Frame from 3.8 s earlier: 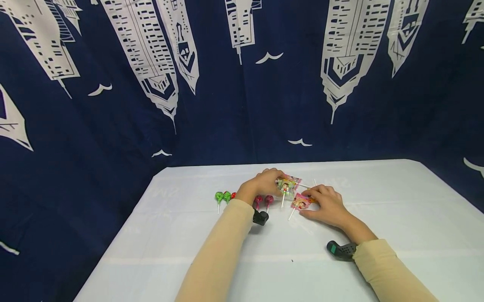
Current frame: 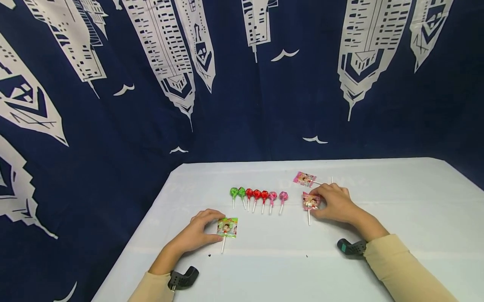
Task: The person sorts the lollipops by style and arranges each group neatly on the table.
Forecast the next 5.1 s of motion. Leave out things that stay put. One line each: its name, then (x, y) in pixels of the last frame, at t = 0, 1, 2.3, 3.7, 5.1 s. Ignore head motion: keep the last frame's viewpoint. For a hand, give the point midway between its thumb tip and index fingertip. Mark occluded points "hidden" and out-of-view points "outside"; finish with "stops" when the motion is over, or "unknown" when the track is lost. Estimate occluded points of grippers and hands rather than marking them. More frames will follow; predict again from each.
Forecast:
flat lollipop in pink wrapper: (311, 201) (272, 207) (246, 226) stops
right hand: (316, 204) (278, 208) (249, 228) (248, 227) (273, 189)

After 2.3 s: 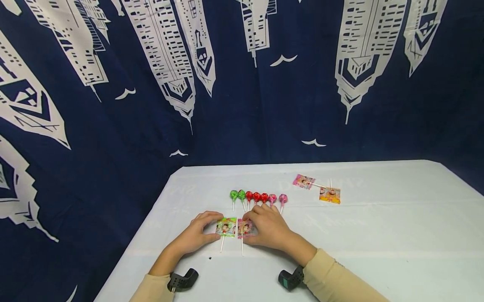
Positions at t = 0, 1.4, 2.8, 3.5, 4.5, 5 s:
right hand: (249, 230) (248, 229) (273, 191) (309, 176) (333, 189) (333, 192)

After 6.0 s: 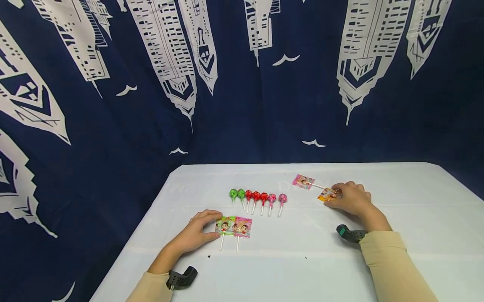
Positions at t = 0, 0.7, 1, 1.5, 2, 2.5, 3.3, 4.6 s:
flat lollipop in orange wrapper: (328, 195) (327, 195) (328, 196) (328, 197) (329, 202) (330, 205) (318, 197) (279, 211)
right hand: (334, 197) (334, 197) (335, 197) (335, 197) (335, 196) (337, 196) (328, 192) (281, 208)

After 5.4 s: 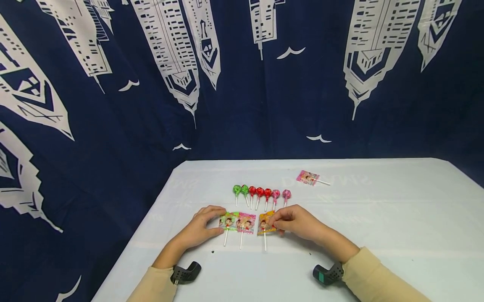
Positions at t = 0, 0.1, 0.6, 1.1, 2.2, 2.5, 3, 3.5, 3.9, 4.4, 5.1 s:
right hand: (277, 226) (278, 227) (275, 231) (274, 229) (289, 203) (303, 185) (322, 174) (328, 174) (321, 177) (316, 177) (316, 180)

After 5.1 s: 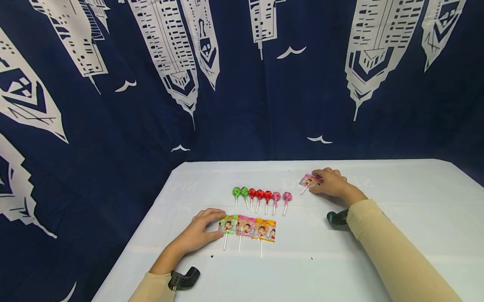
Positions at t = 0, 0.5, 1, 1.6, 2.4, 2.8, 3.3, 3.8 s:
flat lollipop in pink wrapper: (310, 181) (311, 184) (311, 185) (311, 185) (310, 185) (303, 197) (294, 226) hidden
right hand: (317, 181) (317, 184) (317, 186) (317, 186) (315, 187) (306, 200) (301, 221) unknown

